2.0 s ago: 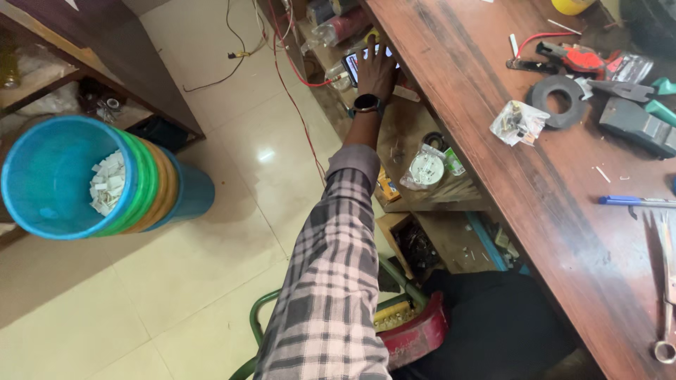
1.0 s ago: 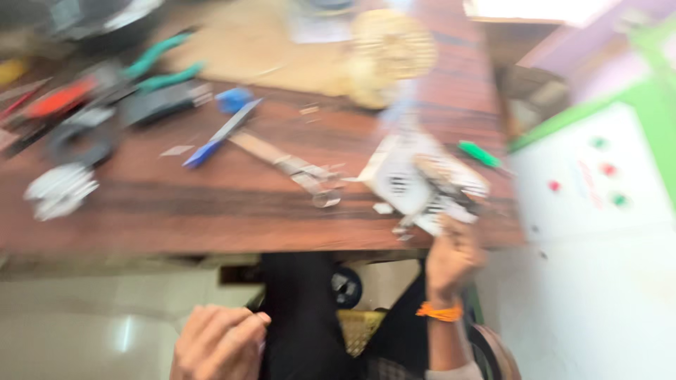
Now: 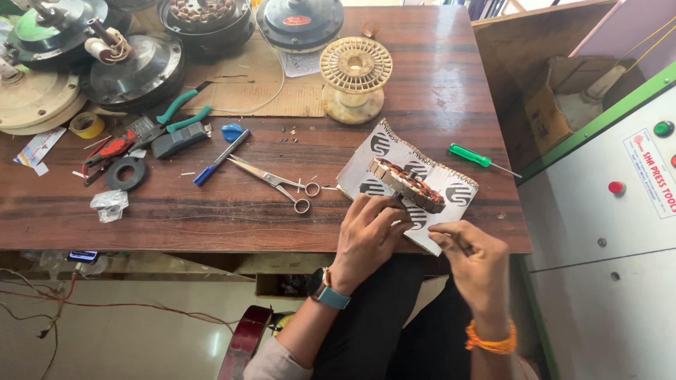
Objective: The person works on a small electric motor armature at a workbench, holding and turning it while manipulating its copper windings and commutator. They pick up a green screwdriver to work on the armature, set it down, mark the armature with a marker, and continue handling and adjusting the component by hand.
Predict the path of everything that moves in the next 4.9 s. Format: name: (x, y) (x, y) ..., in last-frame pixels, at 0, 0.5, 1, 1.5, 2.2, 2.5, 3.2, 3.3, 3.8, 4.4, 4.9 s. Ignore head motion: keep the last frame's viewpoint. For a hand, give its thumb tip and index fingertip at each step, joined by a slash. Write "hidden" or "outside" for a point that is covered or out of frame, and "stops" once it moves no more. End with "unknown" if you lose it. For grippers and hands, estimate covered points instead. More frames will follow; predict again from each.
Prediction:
left hand: (408, 226)/(404, 216) (397, 207)/(391, 206) (423, 208)/(400, 193) (412, 208)/(417, 182) (403, 233)/(418, 220) (395, 215)/(390, 208) (395, 207)/(387, 204) (398, 210)/(392, 204) (417, 218)/(416, 190) (408, 239)/(408, 225) (393, 210)/(384, 210)
right hand: (432, 235)/(433, 229) (434, 180)/(440, 178) (430, 171)/(435, 170) (456, 219)/(451, 213) (409, 232)/(409, 224) (424, 224)/(424, 215) (411, 175)/(413, 172) (416, 170)/(418, 169) (456, 217)/(453, 211) (411, 241)/(413, 233) (427, 218)/(426, 210)

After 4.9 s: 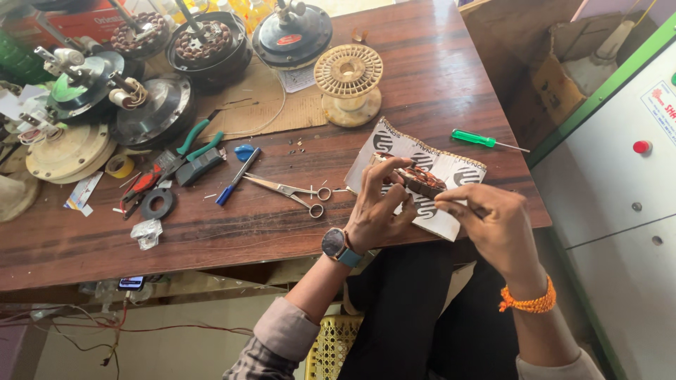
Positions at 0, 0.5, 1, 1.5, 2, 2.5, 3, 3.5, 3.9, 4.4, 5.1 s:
copper-wound motor armature: (414, 178) (407, 176) (400, 174) (407, 177) (418, 184) (420, 185) (419, 183) (423, 183) (414, 174) (415, 174) (427, 181)
left hand: (409, 200)/(400, 201) (408, 196)/(402, 193) (393, 190)/(384, 186) (420, 195)/(397, 167) (415, 187)/(412, 170) (418, 192)/(414, 177) (412, 191)/(414, 173) (428, 200)/(430, 173) (417, 192)/(418, 163) (417, 194)/(423, 172) (425, 205)/(448, 203)
right hand: (442, 202)/(439, 194) (418, 165)/(419, 157) (406, 161)/(412, 155) (415, 161)/(418, 159) (423, 171)/(426, 168) (436, 170)/(439, 170) (441, 167)/(444, 167) (448, 167)/(451, 165) (463, 183)/(461, 176) (425, 213)/(420, 204) (442, 225)/(438, 215)

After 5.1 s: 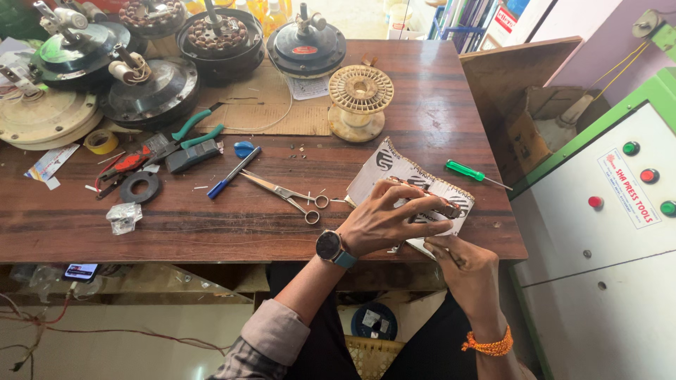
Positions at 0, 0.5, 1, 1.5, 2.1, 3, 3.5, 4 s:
left hand: (418, 225)/(443, 225) (425, 232)/(437, 227) (422, 215)/(411, 217) (425, 211)/(422, 202) (437, 218)/(446, 187) (411, 216)/(421, 172) (412, 216)/(418, 194) (410, 213)/(421, 191)
right hand: (433, 246)/(431, 236) (432, 245)/(430, 236) (437, 231)/(438, 224) (440, 194)/(442, 187) (445, 181)/(446, 179) (460, 195)/(463, 192) (465, 201)/(469, 195) (464, 210)/(466, 209)

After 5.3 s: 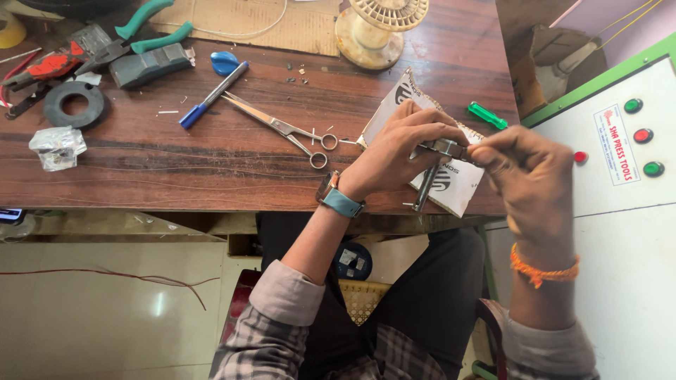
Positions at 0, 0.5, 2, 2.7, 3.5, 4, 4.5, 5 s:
copper-wound motor armature: (444, 149) (450, 151) (453, 151) (463, 149) (462, 148) (461, 149) (456, 151) (447, 147)
left hand: (446, 161)/(464, 141) (446, 161)/(462, 138) (443, 163)/(458, 141) (443, 160)/(469, 137) (444, 163)/(464, 140) (441, 163)/(465, 140) (437, 153)/(472, 139) (420, 157)/(452, 123)
right hand: (473, 154)/(475, 153) (460, 190)/(461, 187) (439, 202)/(437, 192) (458, 172)/(455, 165) (458, 175)/(456, 163) (466, 184)/(462, 170) (457, 220)/(449, 205) (496, 210)/(500, 201)

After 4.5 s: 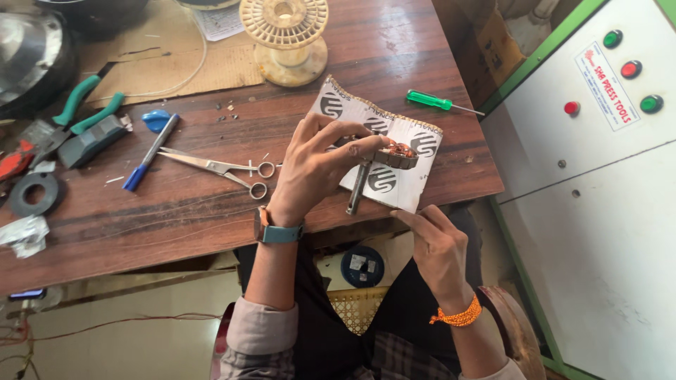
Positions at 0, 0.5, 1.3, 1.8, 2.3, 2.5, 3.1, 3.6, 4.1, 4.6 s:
copper-wound motor armature: (380, 153) (370, 151) (368, 144) (366, 147) (366, 147) (369, 145) (370, 145) (367, 146) stops
green screwdriver: (439, 102) (439, 102) (540, 103) (453, 171) (427, 193) (437, 175) (417, 189) (448, 152) (432, 135) (407, 116)
left hand: (367, 157)/(387, 138) (350, 166)/(363, 128) (366, 162)/(370, 128) (366, 164)/(372, 130) (368, 166)/(374, 131) (371, 171)/(376, 135) (366, 164)/(372, 133) (363, 164)/(370, 125) (366, 162)/(374, 134) (362, 159)/(367, 134)
right hand: (414, 218)/(399, 205) (445, 202)/(449, 190) (497, 120)/(517, 105) (417, 165)/(448, 143) (395, 174)/(421, 168) (404, 171)/(431, 160) (383, 174)/(400, 169) (413, 150)/(430, 135) (399, 140)/(408, 123) (381, 135)/(387, 111)

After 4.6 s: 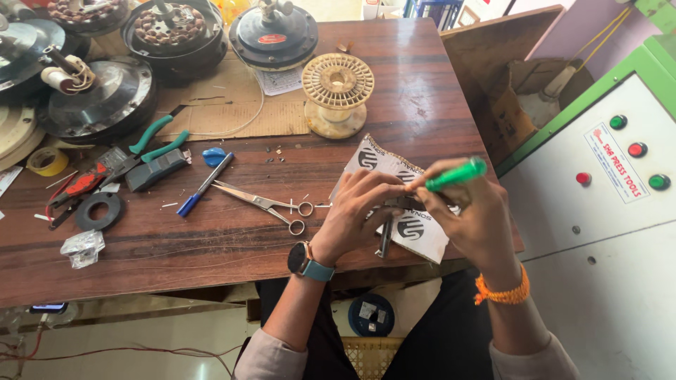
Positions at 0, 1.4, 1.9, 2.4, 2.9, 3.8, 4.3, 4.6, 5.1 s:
green screwdriver: (446, 178) (429, 161) stops
left hand: (400, 212)/(408, 190) (384, 246)/(404, 210) (403, 244)/(407, 227) (405, 222)/(400, 226) (397, 213)/(392, 218) (418, 226)/(427, 202) (406, 249)/(408, 232) (400, 224)/(386, 224) (398, 218)/(402, 207)
right hand: (423, 193)/(430, 173) (405, 235)/(403, 224) (421, 246)/(413, 246) (426, 197)/(429, 197) (413, 180)/(413, 178) (422, 240)/(424, 234) (411, 249)/(412, 242) (428, 218)/(431, 213) (416, 179)/(418, 177)

